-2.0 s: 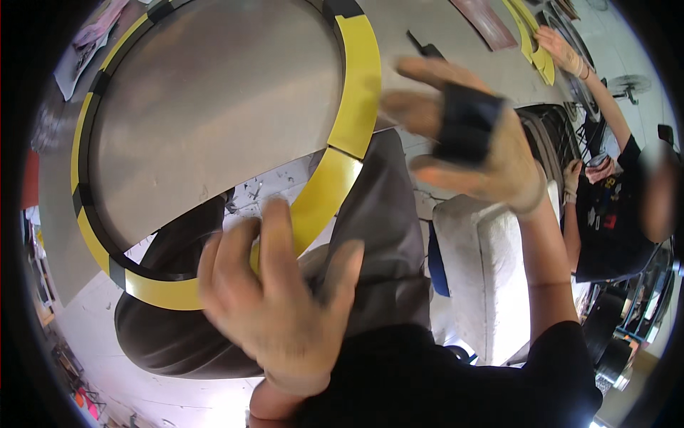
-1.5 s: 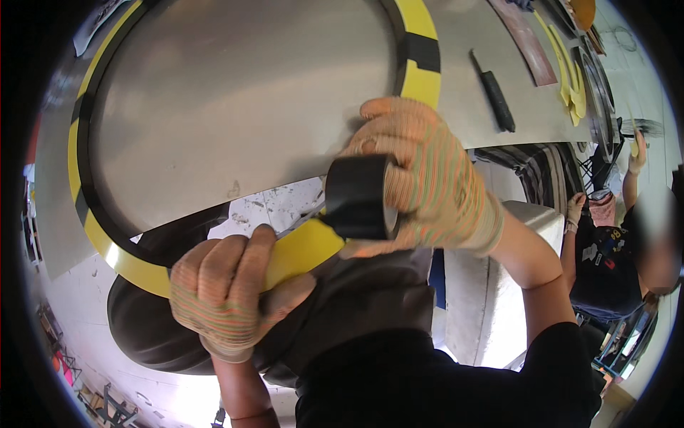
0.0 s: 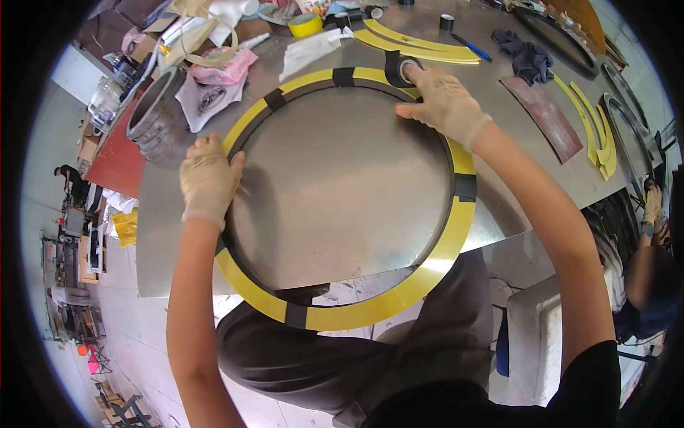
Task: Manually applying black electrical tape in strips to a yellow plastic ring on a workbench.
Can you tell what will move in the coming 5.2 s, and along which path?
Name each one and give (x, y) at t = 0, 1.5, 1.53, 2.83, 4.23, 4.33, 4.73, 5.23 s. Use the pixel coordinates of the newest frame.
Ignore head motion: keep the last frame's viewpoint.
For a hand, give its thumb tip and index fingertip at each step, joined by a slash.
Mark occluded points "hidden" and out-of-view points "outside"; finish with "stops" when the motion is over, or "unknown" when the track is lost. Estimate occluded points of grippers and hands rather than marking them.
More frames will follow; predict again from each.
roll of black electrical tape: (402, 71) (461, 289) (462, 290) (438, 283) (417, 394) (413, 397) (404, 377) (392, 361)
left hand: (234, 156)/(215, 145) (388, 321)/(367, 296) (389, 322)/(368, 297) (398, 312)/(375, 285) outside/(408, 402) (404, 418)/(400, 408) (398, 376)/(389, 366) (372, 318)/(375, 306)
right hand: (405, 107)/(412, 77) (436, 290)/(442, 275) (435, 291)/(438, 276) (426, 293)/(411, 270) (425, 410)/(417, 389) (421, 415)/(415, 394) (407, 412)/(405, 385) (402, 386)/(395, 374)

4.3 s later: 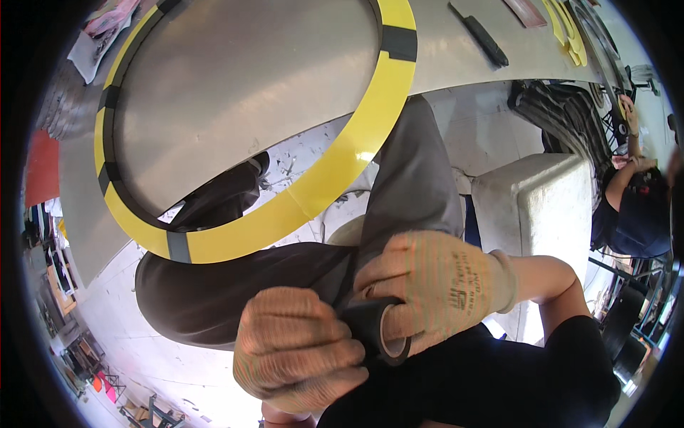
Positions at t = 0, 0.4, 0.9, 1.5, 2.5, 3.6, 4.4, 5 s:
large yellow plastic ring with black tape bands: (299, 203) (299, 203) (319, 191) (310, 192) (307, 200) (308, 201) (307, 211) (290, 246)
roll of black electrical tape: (376, 331) (355, 300) (339, 275) (368, 251) hidden hidden (304, 181) (267, 198)
left hand: (368, 369)/(358, 356) (341, 305)/(319, 290) (290, 218)/(286, 197) (291, 238)/(245, 207) (315, 239)/(280, 195) (270, 181)/(276, 194) (203, 267)/(253, 200) (216, 265)/(248, 236)
right hand: (396, 351)/(378, 323) (375, 347)/(362, 309) (361, 310)/(345, 295) (386, 271)/(364, 241) (338, 215)/(317, 174) (358, 265)/(353, 230) (313, 232)/(312, 193) (319, 219)/(293, 193)

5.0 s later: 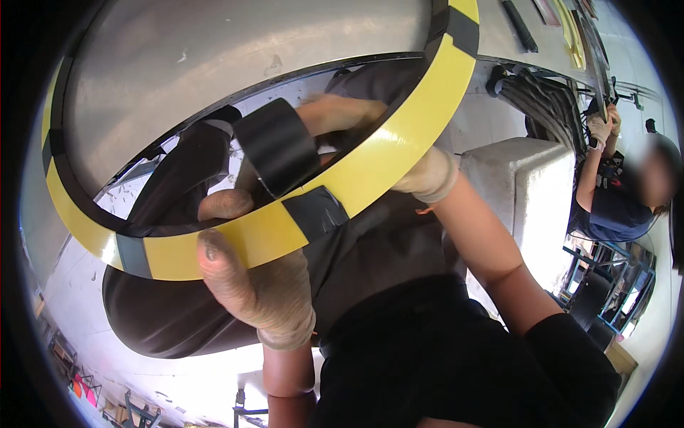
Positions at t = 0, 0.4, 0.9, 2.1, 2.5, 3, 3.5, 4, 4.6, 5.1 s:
large yellow plastic ring with black tape bands: (315, 212) (312, 204) (317, 211) (207, 239) (316, 204) (311, 207) (324, 196) (315, 211) (298, 204) (305, 219)
roll of black electrical tape: (276, 146) (277, 140) (277, 148) (287, 190) (359, 253) (281, 139) (389, 276) (310, 124) (336, 222) (279, 141)
left hand: (204, 246)/(241, 200) (239, 235)/(248, 181) (230, 272)/(246, 188) (234, 239)/(236, 167) (254, 239)/(244, 176) (241, 240)/(252, 183) (258, 237)/(262, 171) (249, 253)/(257, 190) (212, 251)/(229, 205) (271, 265)/(253, 176)
right hand: (352, 177)/(310, 143) (376, 220)/(376, 122) (357, 235)/(341, 154) (366, 178)/(296, 131) (361, 290)/(354, 279) (443, 208)/(388, 195) (399, 314)/(374, 292) (421, 174)/(377, 171) (343, 251)/(331, 245) (487, 197)/(430, 196)

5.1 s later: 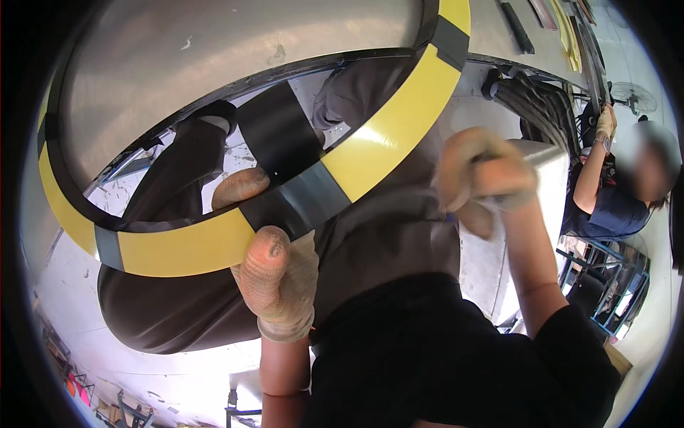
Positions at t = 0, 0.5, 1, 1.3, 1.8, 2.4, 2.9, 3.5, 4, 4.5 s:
large yellow plastic ring with black tape bands: (299, 203) (309, 189) (307, 210) (207, 241) (277, 209) (208, 243) (288, 205) (229, 221) (256, 199) (183, 264)
roll of black electrical tape: (276, 126) (375, 241) (306, 125) (311, 142) (268, 121) (399, 234) (284, 117) (331, 242) (265, 113) (245, 174)
left hand: (264, 245)/(250, 163) (270, 222)/(250, 148) (284, 250)/(261, 174) (291, 221)/(264, 160) (243, 246)/(232, 181) (249, 224)/(234, 166) (254, 250)/(231, 187) (200, 255)/(188, 205) (233, 245)/(231, 166) (211, 252)/(225, 197)
right hand: (481, 185)/(424, 186) (381, 278)/(368, 260) (477, 176)/(427, 164) (363, 125)/(297, 127) (300, 152)/(257, 116) (639, 306)/(610, 324) (375, 148)/(320, 114) (377, 288)/(340, 200) (339, 165)/(307, 139) (261, 138)/(249, 194)

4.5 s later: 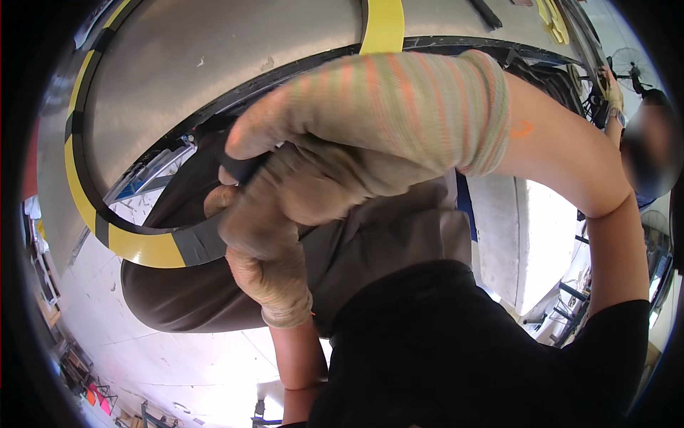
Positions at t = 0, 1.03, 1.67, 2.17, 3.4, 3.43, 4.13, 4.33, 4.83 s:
large yellow plastic ring with black tape bands: (201, 243) (201, 238) (258, 211) (241, 203) (273, 198) (269, 202) (212, 240) (297, 191) (303, 183)
roll of black electrical tape: (246, 160) (246, 140) (252, 149) (313, 239) (282, 156) (268, 152) (278, 207) (277, 182) (276, 136)
left hand: (223, 231)/(236, 190) (245, 219)/(233, 170) (220, 241)/(221, 196) (216, 212)/(218, 177) (234, 221)/(223, 184) (233, 225)/(225, 186) (250, 214)/(242, 166) (266, 214)/(241, 173) (276, 211)/(265, 173)
right hand: (255, 133)/(250, 177) (261, 149)/(241, 135) (348, 169)/(306, 155) (323, 257)/(337, 263) (304, 200)/(296, 180) (296, 189)/(282, 170) (332, 246)/(285, 168) (329, 214)/(329, 206) (388, 88)/(350, 121)

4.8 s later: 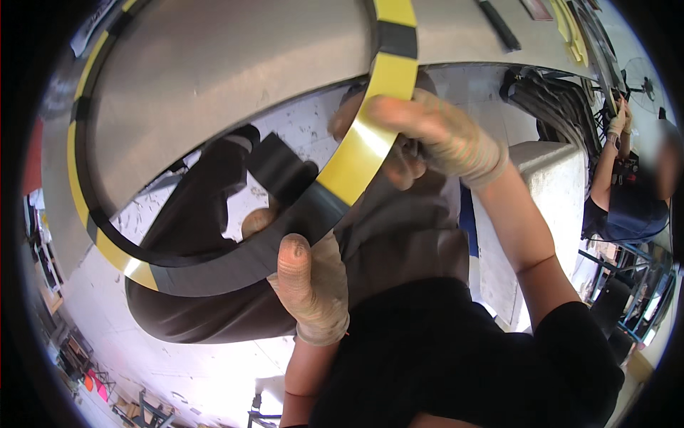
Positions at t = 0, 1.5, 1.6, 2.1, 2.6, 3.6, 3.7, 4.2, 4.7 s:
large yellow plastic ring with black tape bands: (305, 219) (298, 228) (241, 257) (303, 226) (282, 236) (210, 262) (165, 287) (274, 221) (224, 255)
roll of black electrical tape: (278, 166) (292, 166) (306, 172) (306, 152) (298, 153) (291, 160) (254, 180) (271, 138) (250, 188)
left hand: (277, 248)/(267, 203) (258, 250)/(262, 203) (271, 244)/(271, 187) (270, 259)/(261, 195) (309, 236)/(302, 177) (247, 246)/(241, 195) (233, 252)/(226, 204) (229, 259)/(243, 195) (257, 234)/(256, 165)
right hand: (399, 124)/(357, 149) (386, 164)/(352, 161) (344, 207)/(323, 162) (337, 211)/(323, 166) (443, 106)/(358, 121) (306, 165)/(275, 134) (312, 245)/(270, 180) (325, 164)/(290, 138) (327, 225)/(305, 183)

